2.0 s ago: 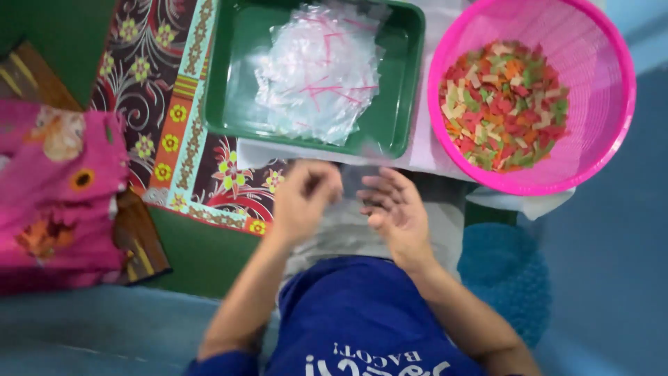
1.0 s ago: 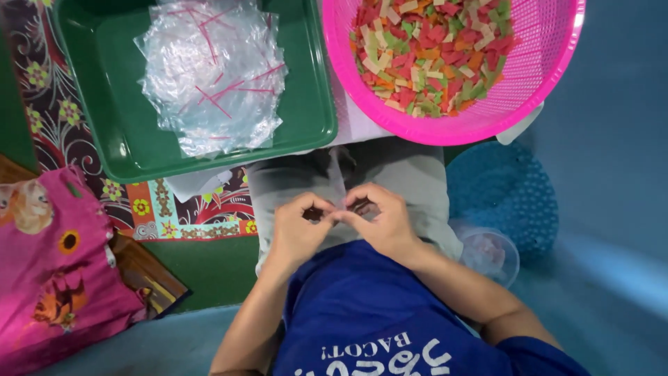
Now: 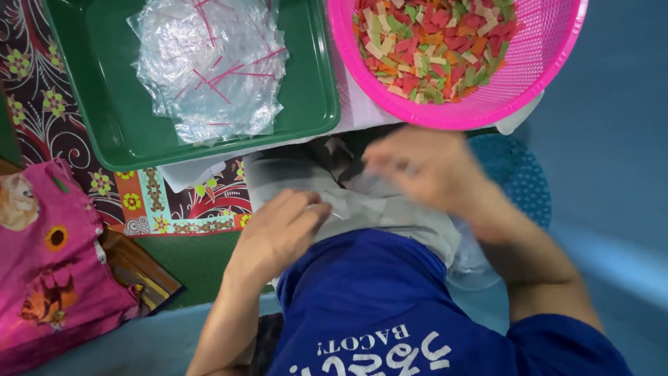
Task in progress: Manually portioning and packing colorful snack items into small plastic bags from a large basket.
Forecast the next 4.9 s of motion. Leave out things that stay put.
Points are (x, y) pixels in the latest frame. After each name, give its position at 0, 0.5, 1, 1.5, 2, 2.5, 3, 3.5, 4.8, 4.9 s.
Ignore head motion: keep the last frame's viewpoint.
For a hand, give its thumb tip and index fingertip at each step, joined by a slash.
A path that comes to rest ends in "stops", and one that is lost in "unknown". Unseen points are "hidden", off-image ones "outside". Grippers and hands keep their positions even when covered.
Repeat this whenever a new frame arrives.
small clear zip bag: (332, 206) (309, 185) (285, 129) (301, 82) (296, 84) (356, 131) (386, 188) (362, 191) (357, 172) (352, 173)
pale snack piece: hidden hidden (413, 47) (295, 70) (306, 88) hidden hidden hidden hidden hidden
left hand: (324, 214)/(331, 207) (300, 201)/(301, 188) (281, 139)/(271, 127) (299, 94)/(281, 73) (293, 105)/(278, 78) (265, 114)/(263, 101) (272, 126)/(276, 126) (268, 128)/(270, 130) (347, 188)/(349, 173) (353, 189)/(345, 177)
right hand: (370, 163)/(371, 153) (433, 67)/(429, 59) (423, 49)/(422, 37) (311, 69)/(299, 53) (318, 122)/(293, 45) (354, 165)/(342, 112) (391, 212)/(381, 176) (362, 211)/(355, 177) (340, 185)/(343, 152) (336, 179)/(342, 154)

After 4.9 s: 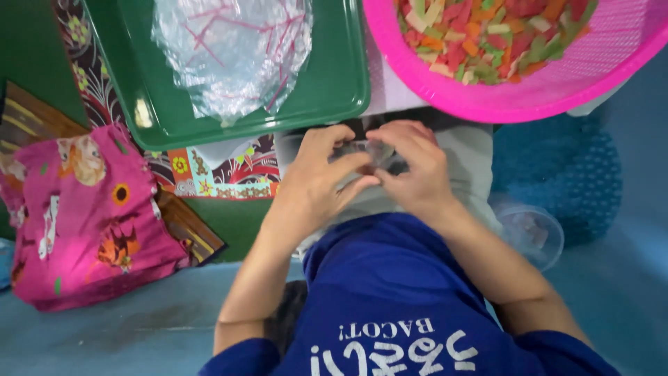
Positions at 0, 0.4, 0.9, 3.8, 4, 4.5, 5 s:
small clear zip bag: (376, 155) (372, 169) (368, 171) hidden hidden hidden hidden
small clear zip bag: hidden hidden hidden hidden hidden (369, 173) (396, 167)
left hand: (375, 174)/(368, 160) (357, 176)/(362, 170) (360, 181)/(364, 167) unknown
right hand: (359, 160)/(367, 132) (378, 168)/(382, 158) (370, 176)/(371, 171) (403, 310)/(366, 285) (354, 195)/(343, 176) (357, 180)/(377, 127) (394, 170)/(414, 164)

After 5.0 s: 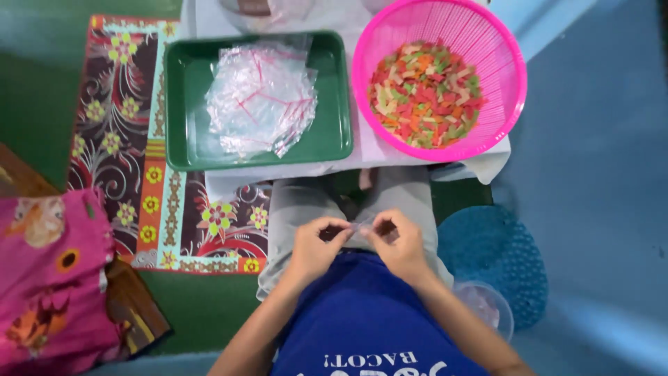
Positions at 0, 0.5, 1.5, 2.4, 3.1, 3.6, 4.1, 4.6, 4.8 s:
small clear zip bag: (360, 228) (365, 202) (356, 182) (340, 144) (400, 127) (384, 126) (394, 131) (397, 141) (392, 162)
red snack piece: hidden hidden hidden (407, 134) (404, 109) hidden hidden hidden hidden
left hand: (350, 231)/(349, 226) (363, 232)/(360, 227) (348, 198)/(355, 190) (336, 165)/(336, 148) (393, 135)/(392, 118) (379, 136)/(379, 117) (387, 139)/(388, 119) (399, 152)/(398, 144) (381, 176)/(388, 172)
right hand: (359, 228)/(374, 224) (365, 223)/(368, 219) (397, 162)/(395, 159) (417, 140)/(413, 133) (414, 124)/(415, 108) (409, 160)/(408, 156) (416, 134)/(417, 114) (405, 155)/(406, 145) (396, 177)/(398, 166)

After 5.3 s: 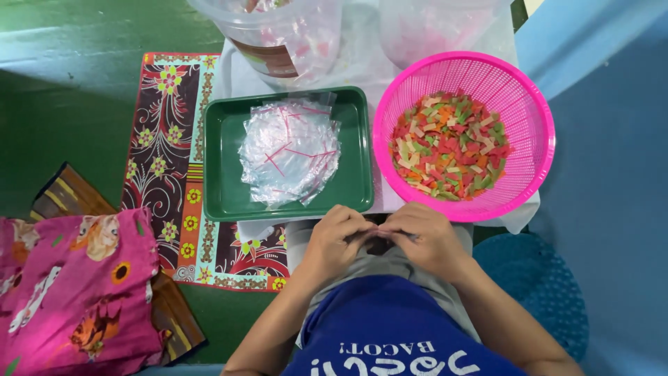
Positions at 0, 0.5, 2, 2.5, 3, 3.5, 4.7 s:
small clear zip bag: hidden hidden hidden (299, 176) (370, 231) (372, 243) (377, 237)
left hand: (375, 230)/(375, 227) (371, 229)/(371, 226) (305, 138)/(303, 117) (312, 171)/(312, 172) (342, 240)/(345, 231) (364, 250)/(368, 244) (371, 262)/(369, 249)
right hand: (381, 232)/(380, 232) (383, 229)/(383, 220) (388, 260)/(390, 249) (369, 259)/(368, 229) (393, 229)/(390, 220) (379, 248)/(382, 237) (383, 245)/(388, 248)

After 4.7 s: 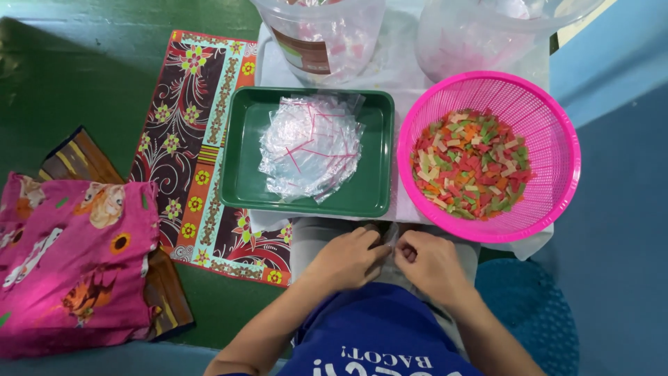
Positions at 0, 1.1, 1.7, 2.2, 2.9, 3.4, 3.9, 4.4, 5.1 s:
small clear zip bag: (391, 240) (370, 230) (355, 196) (364, 195) (367, 201) (368, 220) (371, 217) outside hidden
green snack piece: hidden hidden (451, 181) (404, 188) (364, 194) hidden hidden hidden hidden
left hand: (381, 264)/(381, 252) (371, 239)/(369, 235) (352, 209)/(354, 200) (362, 198)/(356, 186) (366, 204)/(362, 201) (362, 214)/(367, 200) (369, 218)/(367, 219) (355, 225)/(356, 213) (304, 188)/(300, 175)
right hand: (397, 250)/(401, 254) (462, 198)/(461, 198) (459, 182)/(460, 172) (407, 188)/(415, 174) (373, 208)/(380, 191) (373, 216)/(376, 211) (375, 220)/(377, 219) outside (377, 269)/(373, 260)

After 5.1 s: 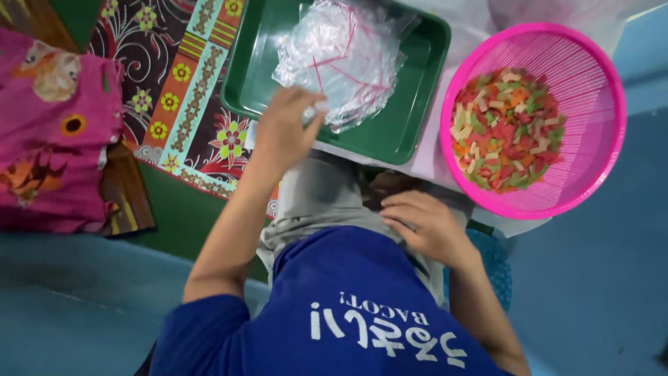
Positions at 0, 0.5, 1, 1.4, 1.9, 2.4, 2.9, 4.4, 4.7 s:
small clear zip bag: hidden (305, 61) (390, 183) (401, 199) (405, 182) (404, 185) (403, 187) (385, 143) (391, 139)
left hand: (325, 117)/(323, 100) (302, 58)/(299, 55) (375, 184)/(382, 181) (392, 197)/(393, 196) (398, 202)/(394, 197) (391, 198)/(389, 198) (394, 187)/(394, 184) (377, 150)/(383, 140) (382, 145)/(391, 135)
right hand: (388, 223)/(386, 214) (389, 228)/(387, 219) (375, 208)/(399, 171) (406, 200)/(411, 197) (393, 201)/(398, 191) (405, 200)/(401, 196) (406, 197)/(413, 203) (474, 152)/(478, 139) (478, 154)/(479, 146)

